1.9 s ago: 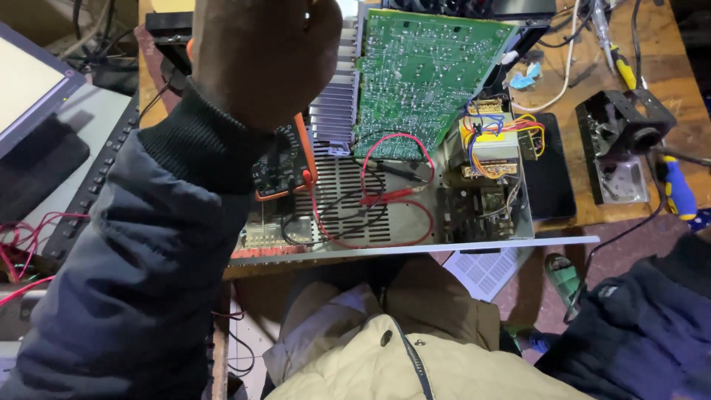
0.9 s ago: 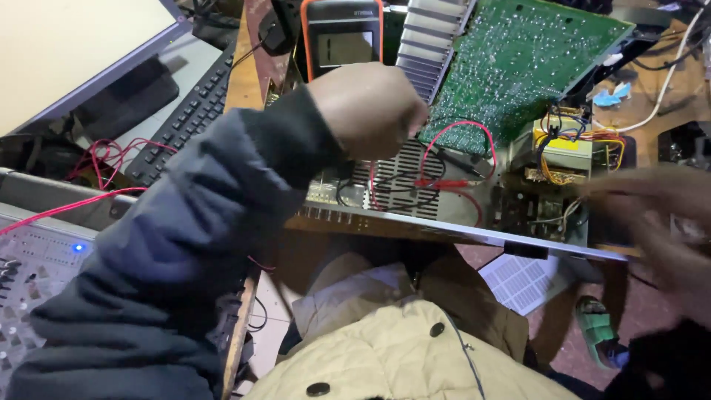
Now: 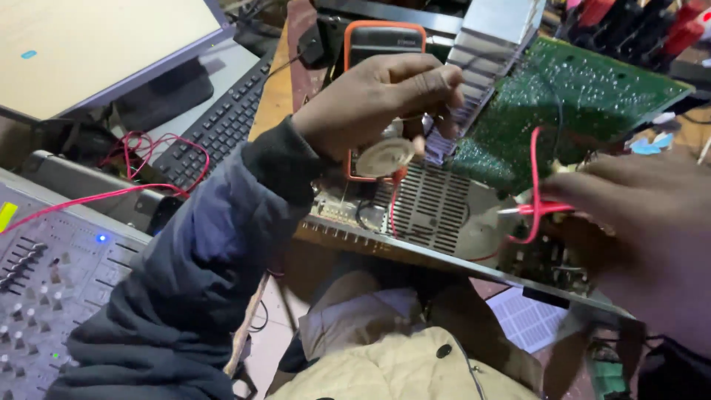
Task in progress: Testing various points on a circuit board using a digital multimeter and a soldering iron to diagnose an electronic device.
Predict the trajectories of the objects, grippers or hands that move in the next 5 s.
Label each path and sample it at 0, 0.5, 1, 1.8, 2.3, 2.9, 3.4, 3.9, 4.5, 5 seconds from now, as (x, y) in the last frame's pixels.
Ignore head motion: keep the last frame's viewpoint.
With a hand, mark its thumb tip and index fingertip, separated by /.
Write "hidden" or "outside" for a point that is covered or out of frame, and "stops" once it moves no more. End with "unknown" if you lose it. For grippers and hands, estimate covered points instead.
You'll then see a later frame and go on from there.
red multimeter probe: (544, 209) (553, 209) (563, 208) (533, 206) (586, 200) (666, 191) (636, 206) (708, 190) outside (645, 205)
black multimeter probe: hidden hidden hidden hidden (577, 203) (466, 117) (471, 138) (483, 134) (467, 130) (430, 82)
white solder spool: (384, 158) hidden hidden hidden (349, 197) stops
left hand: (459, 97)/(458, 122) (386, 146)/(385, 161) (409, 185)/(409, 182) (501, 217)/(555, 168) (563, 215)/(625, 191) (456, 129)/(458, 114) (442, 176)/(480, 157) (442, 191)/(488, 137) (447, 185)/(480, 139) (410, 134)/(434, 97)
right hand: (569, 225)/(532, 198) (657, 200)/(630, 197) (532, 211)/(558, 192) (546, 220)/(516, 195) (557, 231)/(558, 209) (611, 162)/(576, 171) (599, 169)/(602, 162) (655, 153)/(664, 162) (690, 176)/(696, 162) (583, 194)/(609, 169)

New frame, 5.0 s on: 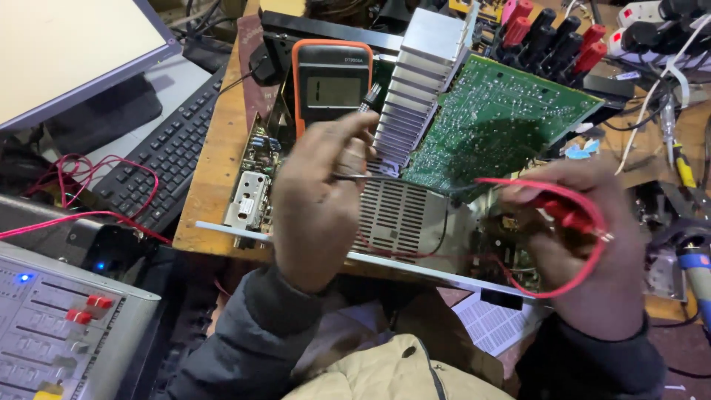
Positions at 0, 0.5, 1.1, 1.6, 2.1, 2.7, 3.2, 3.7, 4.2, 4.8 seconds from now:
red multimeter probe: (569, 216) (518, 184) (606, 169) (519, 182) (523, 169) (505, 166) (510, 159) (511, 159) (509, 162) (507, 164)
black multimeter probe: (367, 104) (392, 133) (438, 172) (444, 160) (445, 164) (444, 164) (445, 166) (444, 159) stops
left hand: (353, 155)/(374, 118) (343, 162)/(366, 158) (399, 226)/(448, 183) (402, 211)/(461, 165) (396, 223)/(458, 169) (400, 227)/(460, 169) (404, 228)/(460, 172) (403, 229)/(460, 164) stops
right hand: (518, 206)/(539, 181) (515, 211)/(513, 204) (603, 186)/(587, 152) (526, 196)/(511, 163) (542, 193)/(542, 168) (542, 219)/(514, 163) (547, 211)/(518, 156) (535, 198)/(519, 158) (533, 195)/(522, 157) (534, 198)/(525, 160)

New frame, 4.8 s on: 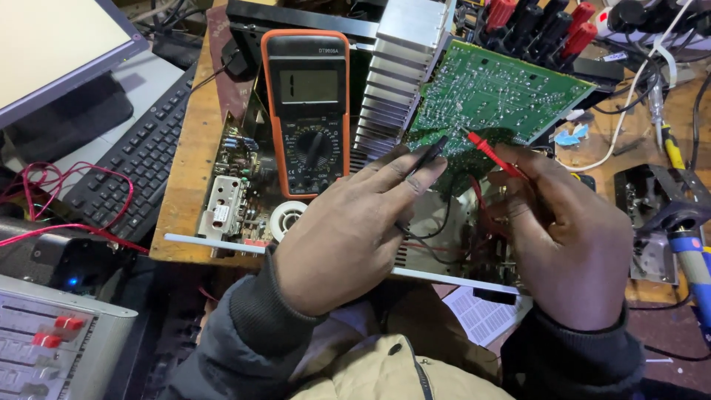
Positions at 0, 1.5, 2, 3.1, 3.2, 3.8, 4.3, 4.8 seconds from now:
right hand: (523, 191)/(511, 152) (519, 188)/(507, 157) (524, 200)/(503, 155) (526, 206)/(505, 153) (526, 208)/(502, 156) (534, 216)/(509, 155) (524, 208)/(504, 159) (534, 202)/(526, 175)

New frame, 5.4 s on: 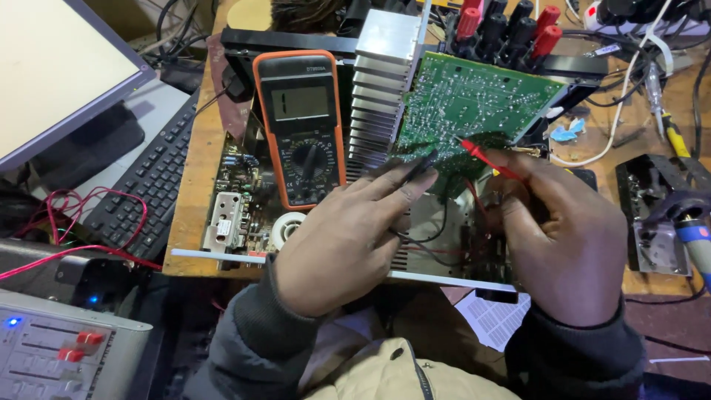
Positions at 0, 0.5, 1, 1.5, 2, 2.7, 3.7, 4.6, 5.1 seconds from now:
red multimeter probe: (487, 160) (488, 158) (482, 160) (484, 159) (482, 158) (568, 105) (540, 183) (505, 152) (493, 140)
black multimeter probe: (421, 167) (428, 165) (425, 165) (425, 165) (425, 165) (445, 132) (419, 153) (424, 132) (426, 127)
left hand: (389, 234)/(438, 169) (397, 231)/(443, 172) (396, 230)/(443, 168) (392, 229)/(441, 169) (388, 230)/(440, 170) (418, 188)/(448, 149) (427, 179)/(437, 120) (405, 177)/(432, 122) (403, 179)/(433, 123)
right hand: (522, 196)/(506, 162) (523, 199)/(506, 159) (523, 207)/(490, 156) (519, 202)/(488, 159) (524, 211)/(487, 157) (584, 157)/(594, 135) (608, 234)/(585, 182) (516, 174)/(510, 154) (509, 176)/(497, 134)

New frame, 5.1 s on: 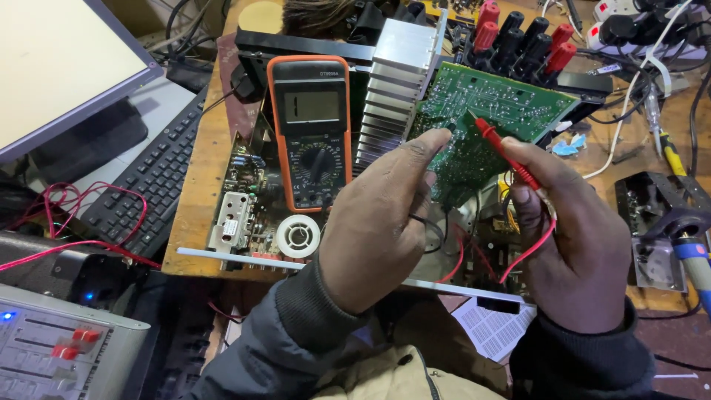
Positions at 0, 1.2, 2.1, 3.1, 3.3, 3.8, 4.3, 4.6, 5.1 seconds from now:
red multimeter probe: (505, 151) (503, 152) (500, 155) (488, 161) (501, 154) (495, 153) (499, 156) (501, 154) (528, 126)
left hand: (416, 186)/(447, 133) (417, 199)/(446, 132) (408, 196)/(448, 127) (417, 183)/(442, 128) (412, 186)/(440, 129) (408, 196)/(444, 132) (408, 187)/(443, 131) (412, 180)/(446, 131) (430, 186)/(462, 117)
right hand: (521, 187)/(509, 146) (519, 189)/(506, 148) (520, 190)/(504, 149) (506, 199)/(488, 162) (515, 192)/(501, 152) (510, 195)/(496, 151) (511, 197)/(498, 147) (518, 191)/(505, 145) (537, 171)/(530, 132)

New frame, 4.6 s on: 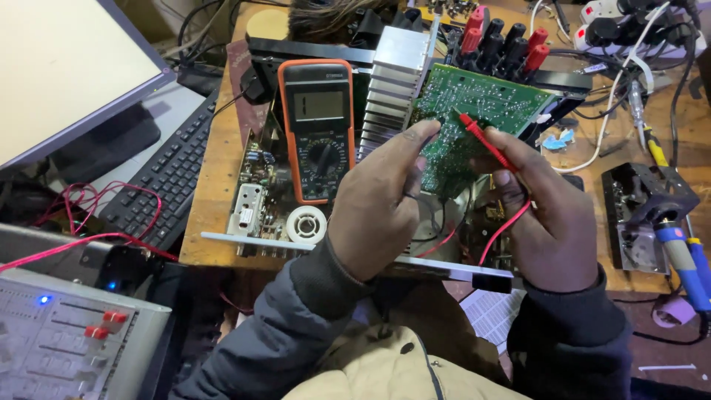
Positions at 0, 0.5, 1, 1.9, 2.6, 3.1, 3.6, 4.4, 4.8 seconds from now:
red multimeter probe: (487, 142) (508, 117) (576, 92) (542, 117) (534, 118) (534, 118) (534, 120) (535, 119) (525, 114)
black multimeter probe: (430, 130) (438, 125) (447, 119) (464, 128) (464, 117) (463, 113) (463, 114) (456, 118) (449, 106)
left hand: (409, 167)/(437, 122) (425, 171)/(450, 110) (432, 180)/(453, 117) (434, 198)/(471, 123) (441, 177)/(468, 118) (439, 177)/(466, 115) (433, 183)/(463, 117) (433, 180)/(462, 116) (429, 172)/(456, 107)
right hand: (502, 174)/(489, 134) (516, 154)/(510, 121) (626, 91)/(586, 95) (535, 107)/(535, 112) (524, 121)/(529, 106) (525, 115)/(528, 108) (524, 114)/(529, 112) (527, 118)/(528, 110) (520, 119)/(518, 98)

